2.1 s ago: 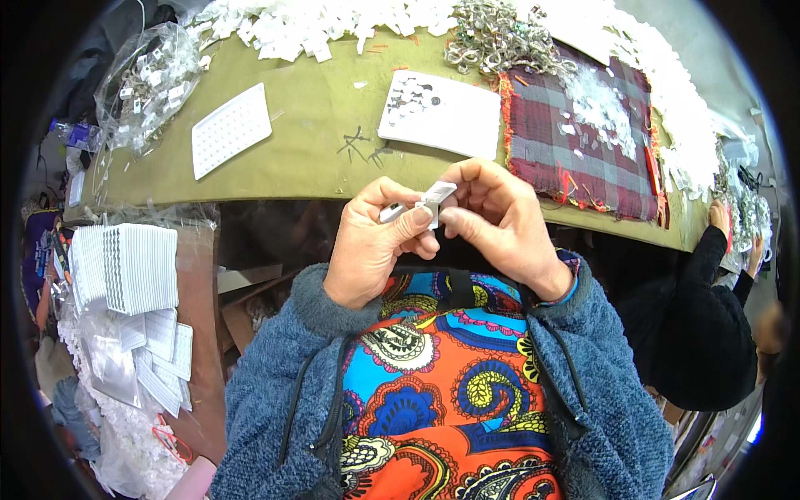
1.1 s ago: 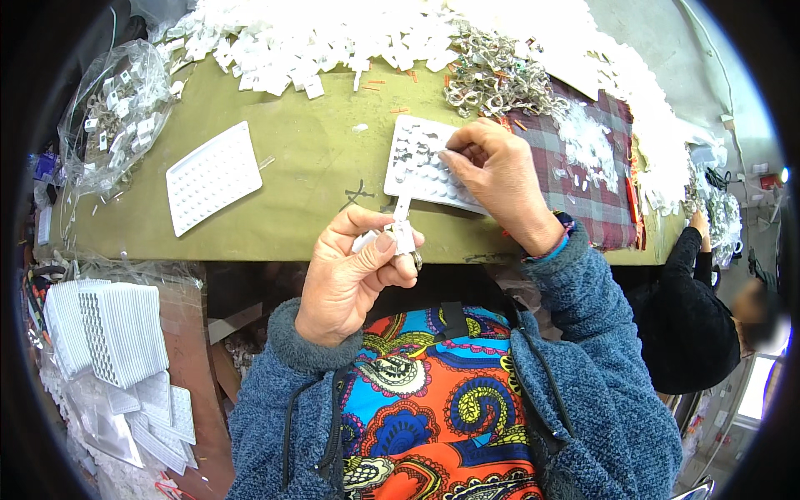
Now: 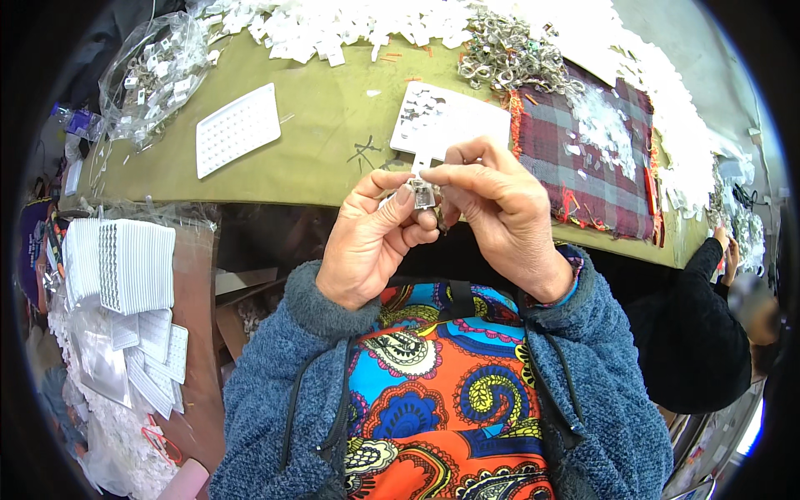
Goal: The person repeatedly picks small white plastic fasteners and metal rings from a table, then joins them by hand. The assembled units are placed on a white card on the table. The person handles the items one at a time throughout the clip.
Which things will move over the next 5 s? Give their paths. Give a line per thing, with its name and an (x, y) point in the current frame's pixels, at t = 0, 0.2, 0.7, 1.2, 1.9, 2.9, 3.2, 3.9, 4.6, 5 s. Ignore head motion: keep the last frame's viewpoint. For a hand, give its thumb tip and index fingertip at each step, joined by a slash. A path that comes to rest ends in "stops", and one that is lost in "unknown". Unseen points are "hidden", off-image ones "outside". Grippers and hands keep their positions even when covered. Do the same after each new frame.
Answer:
white hinged plastic case with metal clasp: (422, 189) (412, 179) (381, 178) (381, 162) (433, 181) (416, 218) (435, 251) (439, 235) (422, 225) (422, 213)
small closed white plastic case: (377, 196) (380, 198) (347, 192) (365, 204) (392, 223) hidden hidden hidden (386, 227) (386, 219)
left hand: (397, 188)/(410, 178) (394, 187)/(404, 174) (374, 184)/(371, 177) (368, 173)/(373, 164) (417, 206)/(429, 198) (395, 202)/(423, 211) (424, 230)/(434, 237) (421, 219)/(432, 224) (408, 220)/(421, 210) (411, 211)/(420, 202)
right hand: (446, 196)/(429, 177) (439, 189)/(420, 155) (444, 124)/(436, 96) (437, 128)/(424, 103) (447, 221)/(433, 191) (423, 243)/(427, 218) (439, 273)/(449, 249) (482, 240)/(477, 219) (451, 234)/(445, 224) (440, 229)/(441, 204)

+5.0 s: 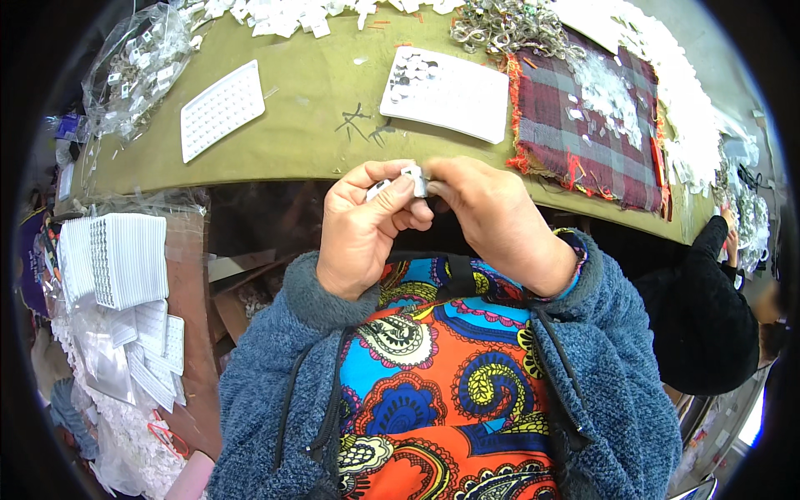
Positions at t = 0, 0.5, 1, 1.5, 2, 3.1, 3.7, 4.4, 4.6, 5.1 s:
white hinged plastic case with metal clasp: (415, 181) (428, 190) (356, 178) hidden hidden hidden hidden hidden hidden hidden
small closed white plastic case: (376, 190) (389, 197) (353, 175) (313, 151) (387, 201) hidden (431, 129) (419, 214) (402, 200) (397, 197)
white hinged plastic case: hidden hidden hidden (395, 26) (413, 205) (383, 44) (467, 121) (448, 199) (431, 182) (430, 177)
metal keychain clasp with small module: hidden hidden hidden hidden hidden outside (492, 124) (477, 207) (483, 205) (443, 195)
left hand: (403, 180)/(413, 170) (411, 185)/(424, 178) (343, 150)/(359, 147) (339, 134)/(357, 121) (407, 222)/(423, 205) (384, 56)/(392, 51) (477, 137)/(474, 118) (451, 221)/(453, 200) (429, 203)/(430, 182) (420, 193)/(427, 176)
right hand: (435, 198)/(435, 171) (447, 186)/(445, 184) (410, 39)/(393, 33) (399, 26)/(398, 30) (457, 136)/(461, 127) outside (504, 117)/(487, 85) (488, 186)/(475, 180) (482, 188)/(478, 179) (448, 207)/(448, 200)

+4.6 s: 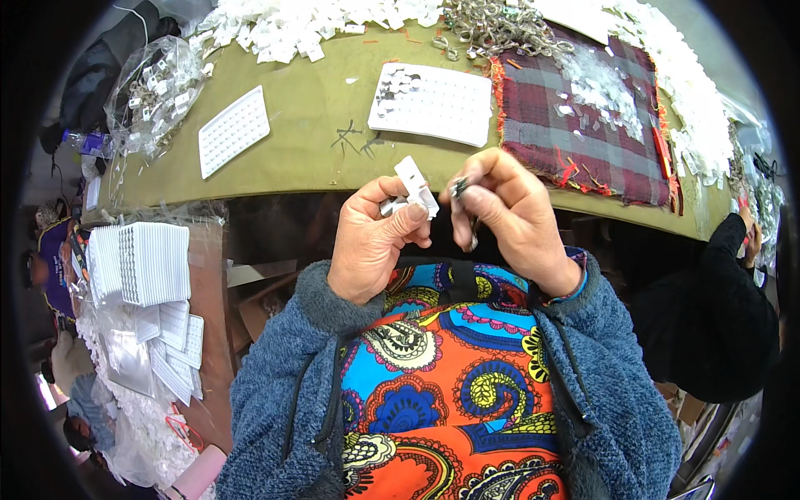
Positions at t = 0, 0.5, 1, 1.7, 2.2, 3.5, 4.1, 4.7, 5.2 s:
small closed white plastic case: (391, 206) (388, 204) hidden hidden hidden (353, 181) (347, 186) hidden hidden
white hinged plastic case: (418, 187) (418, 184) (400, 191) (407, 196) (410, 192) (381, 163) (376, 166) (375, 151) (387, 163)
metal keychain clasp with small module: (464, 206) (429, 200) (447, 205) (449, 204) (456, 243) (399, 201) (391, 190) (399, 179) (412, 193)
left hand: (416, 208)/(419, 188) (409, 199)/(417, 183) (421, 199)/(410, 184) (431, 203)/(417, 190) (404, 190)/(423, 188) (364, 174)/(374, 159) (357, 179)/(371, 164) (363, 168)/(372, 155) (370, 172)/(386, 162)
right hand: (461, 190)/(458, 182) (434, 211)/(435, 204) (438, 213)/(438, 192) (447, 204)/(450, 200) (441, 209)/(449, 195) (417, 113)/(401, 100) (413, 97)/(404, 90) (400, 157)/(390, 145) (403, 166)/(383, 139)

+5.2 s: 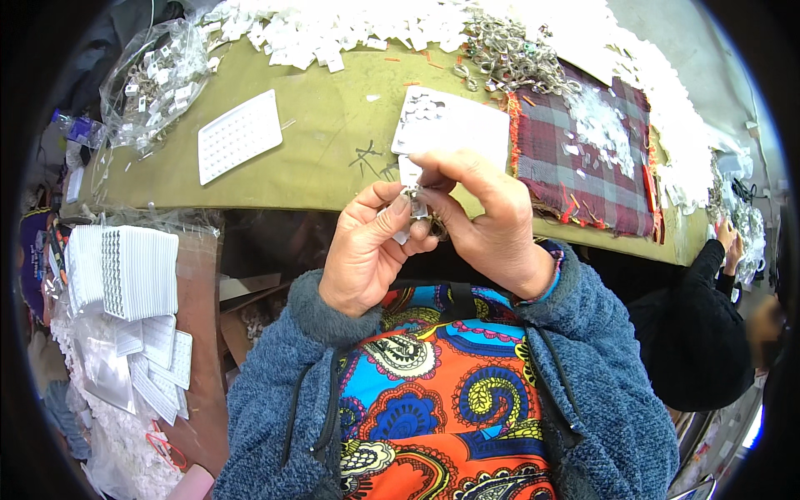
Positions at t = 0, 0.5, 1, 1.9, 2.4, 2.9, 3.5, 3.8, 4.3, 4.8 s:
white hinged plastic case: (412, 190) (395, 175) (384, 184) (384, 188) (390, 184) (414, 191) (457, 202) (451, 217) (444, 234) (462, 226)
metal keychain clasp with small module: (435, 222) (412, 206) (408, 208) (419, 216) (413, 209) (431, 234) (441, 249) (446, 257) (455, 270) (467, 259)
left hand: (395, 198)/(410, 189) (385, 191)/(395, 178) (381, 191)/(388, 186) (375, 197)/(386, 191) (378, 201)/(385, 185) (404, 206)/(414, 201) (456, 220)/(459, 219) (455, 237)/(453, 238) (422, 217)/(443, 224) (448, 207)/(463, 220)
right hand: (431, 196)/(419, 168) (416, 188)/(406, 173) (437, 124)/(422, 107) (437, 143)/(434, 136) (428, 186)/(425, 171) (432, 211)/(430, 199) (480, 194)/(464, 184) (453, 211)/(451, 211) (448, 255)/(449, 224) (467, 248)/(479, 235)

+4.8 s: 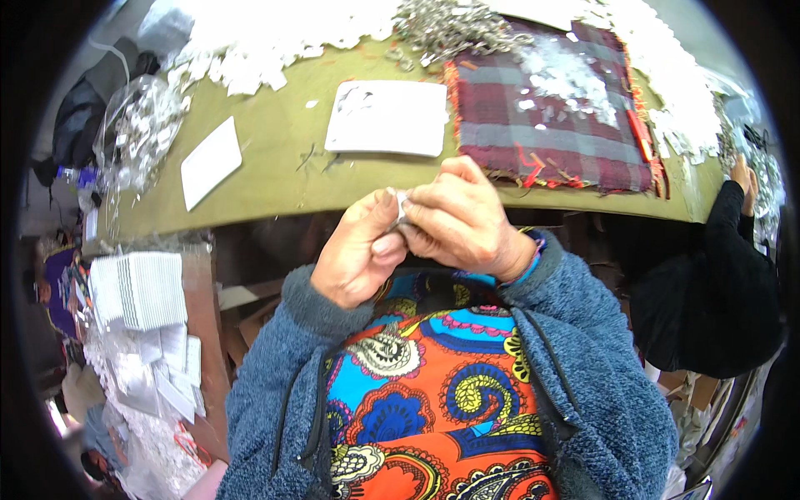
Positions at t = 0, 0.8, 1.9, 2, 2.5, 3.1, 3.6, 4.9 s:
white hinged plastic case: (400, 207) (409, 208) (386, 195) (385, 195) (107, 123) hidden hidden hidden
metal keychain clasp with small module: (408, 240) (429, 220) hidden hidden hidden hidden hidden hidden
white hinged plastic case: hidden hidden hidden hidden hidden hidden (374, 123) (395, 192)
left hand: (381, 191)/(405, 201) (390, 195)/(406, 192) (372, 193)/(389, 182) (372, 192)/(388, 181) (111, 139)/(100, 134) (284, 69)/(271, 66) (366, 112)/(362, 93) (383, 205)/(397, 188)
right hand: (410, 229)/(413, 214) (519, 91)/(518, 91) (403, 194)/(400, 183) (402, 194)/(399, 183) (445, 157)/(443, 150) (448, 164)/(449, 157) (396, 159)/(389, 130) (462, 39)/(463, 32)

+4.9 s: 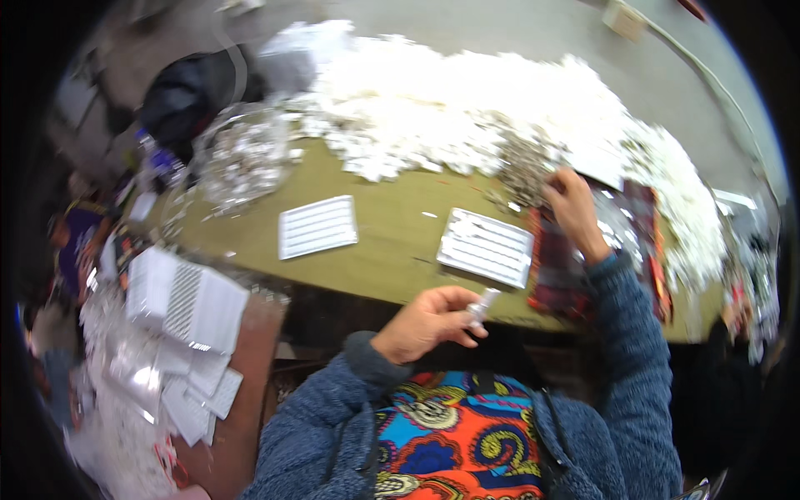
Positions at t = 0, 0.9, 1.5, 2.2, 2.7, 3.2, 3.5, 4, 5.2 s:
white hinged plastic case: (481, 307) (485, 314) (463, 292) (465, 293) (473, 306) (474, 299) (467, 305) (467, 306) (467, 312)
metal keychain clasp with small module: hidden (583, 161) (481, 308) (473, 309) (482, 320) (485, 310) (487, 318) (504, 333) (512, 335)
left hand: (472, 316)/(481, 304) (478, 321)/(489, 311) (460, 307)/(464, 288) (455, 299)/(464, 292) (466, 323)/(475, 303) (477, 315)/(477, 300) (473, 315)/(467, 301) (476, 316)/(470, 305) (478, 321)/(466, 310)
right hand: (545, 191)/(546, 184) (585, 165)/(583, 165) (486, 310)/(485, 305) (468, 321)/(475, 304) (486, 326)/(484, 315) (488, 326)/(488, 310) (489, 327)/(492, 325) (488, 328)/(497, 322) (492, 322)/(494, 324)

